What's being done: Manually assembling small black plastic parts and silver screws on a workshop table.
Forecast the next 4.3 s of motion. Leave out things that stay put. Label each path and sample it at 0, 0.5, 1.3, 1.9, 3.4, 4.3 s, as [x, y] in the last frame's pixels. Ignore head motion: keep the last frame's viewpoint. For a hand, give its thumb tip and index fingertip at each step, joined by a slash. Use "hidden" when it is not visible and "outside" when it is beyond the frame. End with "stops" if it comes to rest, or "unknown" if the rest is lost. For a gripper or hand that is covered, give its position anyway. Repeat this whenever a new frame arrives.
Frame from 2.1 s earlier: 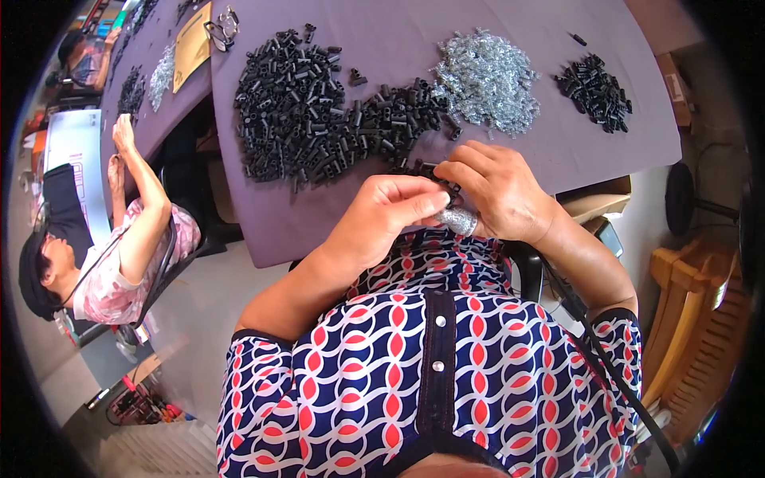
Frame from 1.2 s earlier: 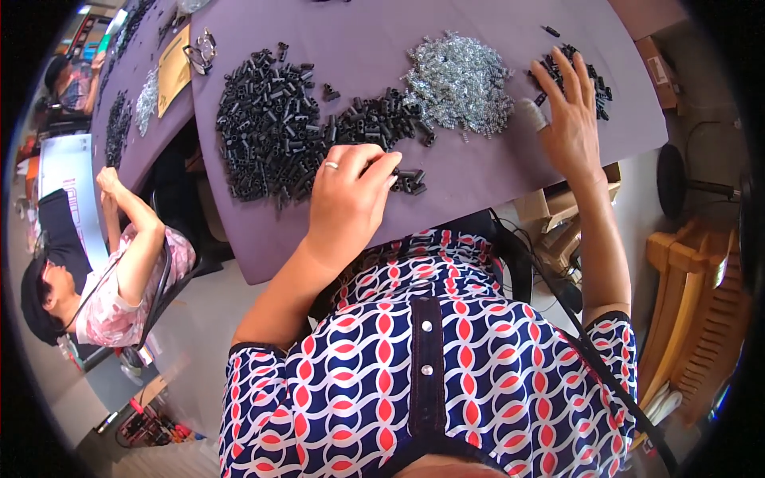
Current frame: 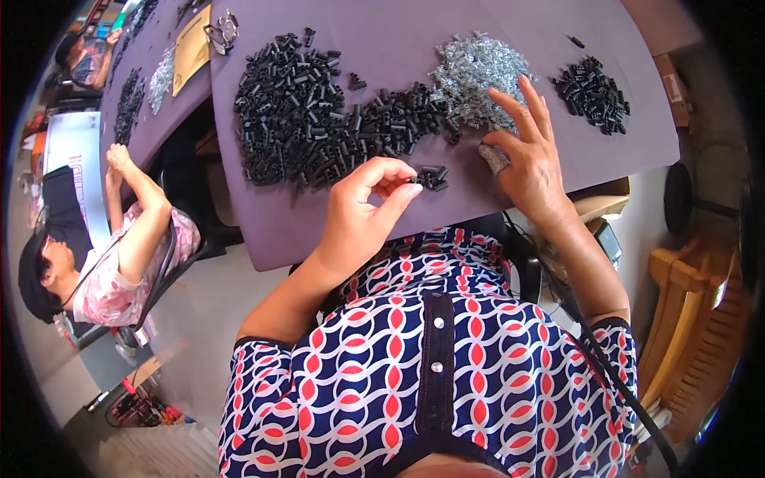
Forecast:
small black plastic part: [412, 180] [425, 166] [437, 161] [440, 179] [411, 196] [437, 183]
left hand: [411, 188]/[410, 175] [416, 171]/[421, 159] [436, 168]/[437, 159] [429, 180]/[436, 164] [407, 202]/[411, 191] [428, 188]/[434, 175]
right hand: [513, 154]/[494, 140] [496, 172]/[487, 157] [494, 175]/[485, 157] [467, 188]/[455, 170] [432, 156]/[423, 143] [448, 175]/[442, 166]

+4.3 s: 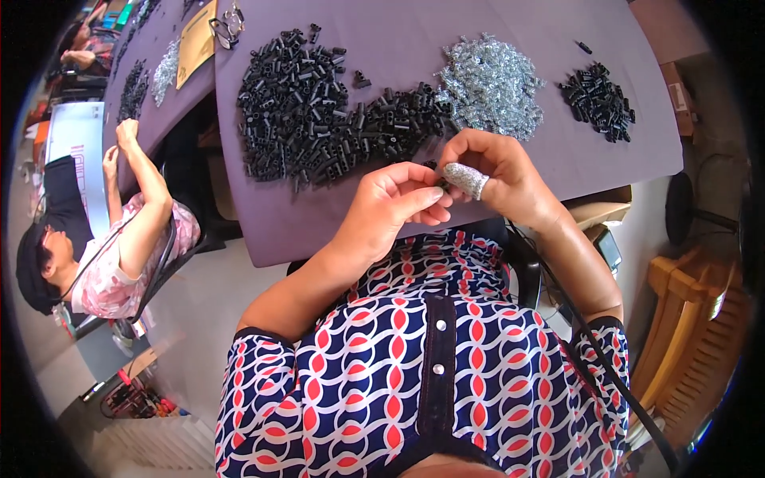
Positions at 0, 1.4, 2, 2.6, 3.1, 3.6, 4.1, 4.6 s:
small black plastic part: [441, 185] [448, 192] [451, 192] [462, 194] [564, 110] hidden hidden hidden
small black plastic part: [446, 180] [454, 184] [454, 185] [461, 189] [566, 107] hidden hidden hidden
small black plastic part: hidden hidden hidden hidden hidden hidden [422, 171] [429, 188]
left hand: [432, 189]/[439, 177] [435, 197]/[445, 192] [442, 202]/[447, 193] [453, 197]/[466, 189] [396, 152]/[403, 135] [423, 170]/[427, 162] [417, 175]/[421, 165] [424, 195]/[424, 181]
right hand: [452, 177]/[447, 168] [467, 200]/[456, 179] [462, 201]/[449, 164] [467, 206]/[457, 175] [564, 121]/[561, 81] [564, 128]/[562, 93] [520, 177]/[492, 146] [513, 182]/[490, 168]

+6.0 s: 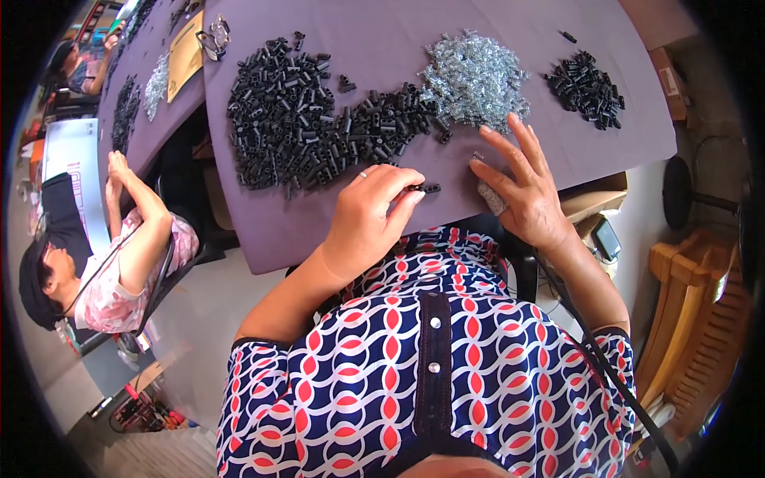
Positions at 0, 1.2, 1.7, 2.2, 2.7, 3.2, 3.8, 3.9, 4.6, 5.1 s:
small black plastic part: [418, 188] [420, 185] [423, 185] [430, 181] [439, 187] [443, 193] [444, 212] [426, 192] [396, 179] [398, 180]
left hand: [415, 193]/[418, 179] [412, 195]/[419, 180] [419, 190]/[429, 176] [413, 177]/[422, 163] [426, 186]/[433, 175] [431, 196]/[439, 188] [429, 209]/[441, 205] [414, 197]/[424, 193] [382, 184]/[391, 177] [384, 186]/[394, 178]
right hand: [501, 186]/[482, 165] [508, 172]/[494, 157] [464, 192]/[464, 182] [454, 192]/[455, 180] [453, 192]/[454, 180] [455, 194]/[453, 185] [468, 208]/[452, 188] [480, 171]/[462, 148] [457, 161]/[425, 141] [442, 155]/[421, 137]

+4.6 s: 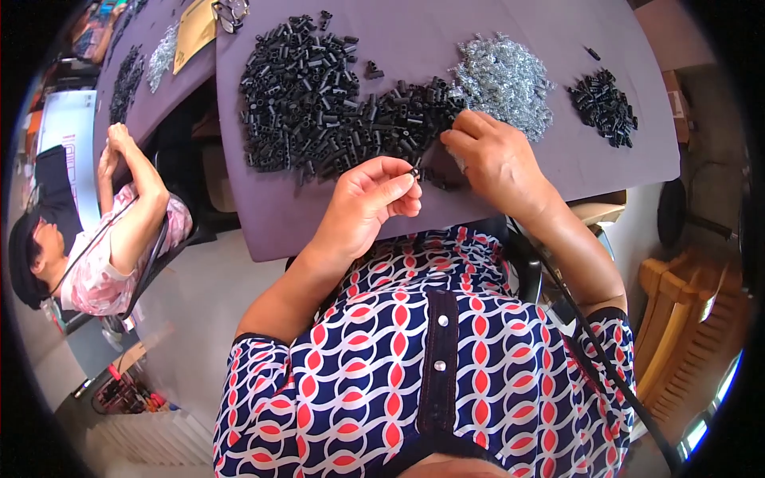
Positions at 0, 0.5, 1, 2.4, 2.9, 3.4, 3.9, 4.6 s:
small black plastic part: [415, 173] [417, 175] [416, 174] [461, 176] [471, 164] [478, 143] [476, 161] [474, 184]
small black plastic part: hidden hidden hidden [470, 173] [478, 162] [485, 137] [482, 154] [479, 177]
left hand: [401, 177]/[410, 171] [403, 179]/[412, 172] [404, 179]/[413, 172] [455, 185]/[458, 174] [466, 175]/[468, 158] [463, 145]/[468, 143] [480, 171]/[484, 165] [472, 201]/[472, 190]
right hand: [475, 161]/[446, 138] [461, 154]/[443, 134] [466, 155]/[442, 136] [476, 182]/[476, 175] [493, 178]/[491, 170] [500, 151]/[481, 114] [500, 179]/[497, 161] [508, 206]/[504, 176]

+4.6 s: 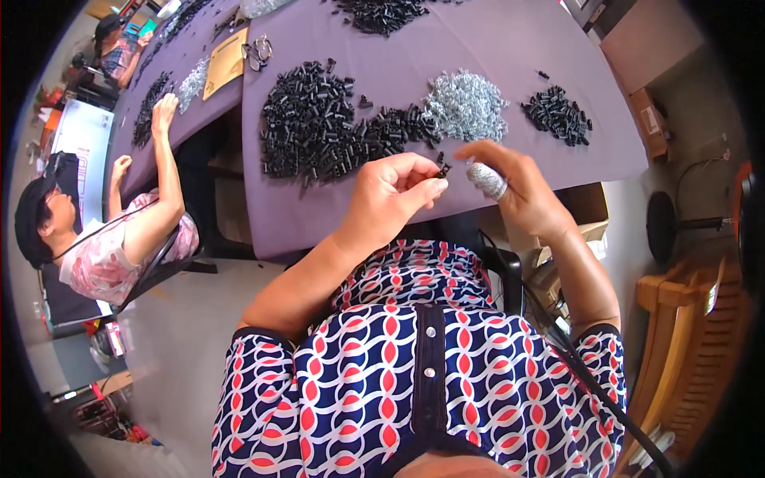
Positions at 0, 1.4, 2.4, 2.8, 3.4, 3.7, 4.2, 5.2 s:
small black plastic part: [441, 173] [532, 130] hidden hidden hidden hidden hidden hidden
small black plastic part: [445, 167] [534, 128] hidden hidden hidden hidden hidden hidden
small black plastic part: hidden hidden [436, 167] [423, 190] [429, 187] [437, 191] [439, 218] [393, 196]
left hand: [441, 185]/[441, 180] [418, 179]/[421, 166] [433, 173]/[432, 165] [418, 197]/[425, 184] [423, 189]/[427, 182] [429, 194]/[432, 183] [429, 220]/[433, 211] [384, 197]/[393, 202]
right hand: [467, 180]/[462, 161] [532, 135]/[530, 101] [481, 183]/[472, 165] [485, 177]/[473, 160] [464, 191]/[462, 182] [452, 198]/[451, 190] [448, 223]/[444, 211] [433, 181]/[412, 166]

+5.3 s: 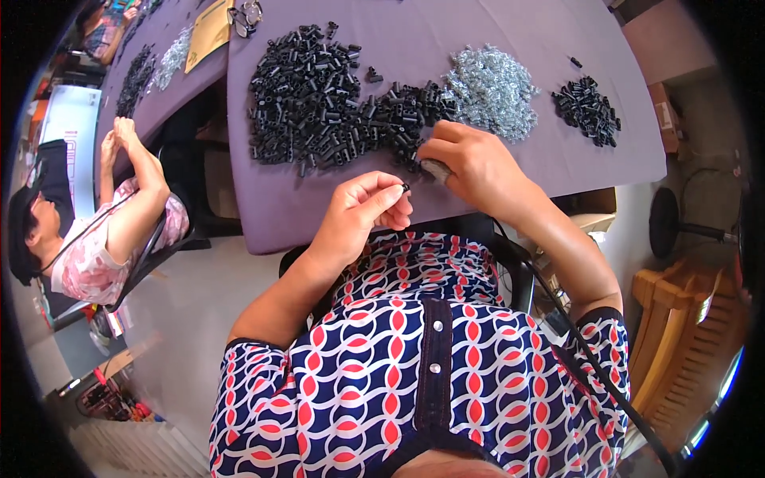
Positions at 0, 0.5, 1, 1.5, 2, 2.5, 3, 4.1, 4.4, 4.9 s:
small black plastic part: [405, 188] [407, 183] [406, 181] [422, 166] [439, 176] [443, 182] [447, 189] [454, 190] [458, 197] [473, 198]
small black plastic part: hidden hidden hidden [431, 169] [448, 171] [451, 176] [454, 186] [457, 185] [463, 190] [477, 194]
left hand: [395, 188]/[404, 193] [395, 183]/[405, 187] [395, 182]/[403, 185] [413, 171]/[421, 165] [428, 182]/[435, 173] [432, 189]/[440, 181] [439, 196]/[442, 189] [443, 189]/[449, 183] [452, 194]/[459, 194] [451, 198]/[455, 198]
right hand: [447, 171]/[427, 155] [414, 162]/[413, 158] [429, 157]/[415, 145] [442, 181]/[431, 160] [460, 179]/[443, 168] [457, 187]/[442, 174] [482, 199]/[454, 179] [463, 206]/[459, 173] [466, 208]/[470, 186] [476, 204]/[486, 178]

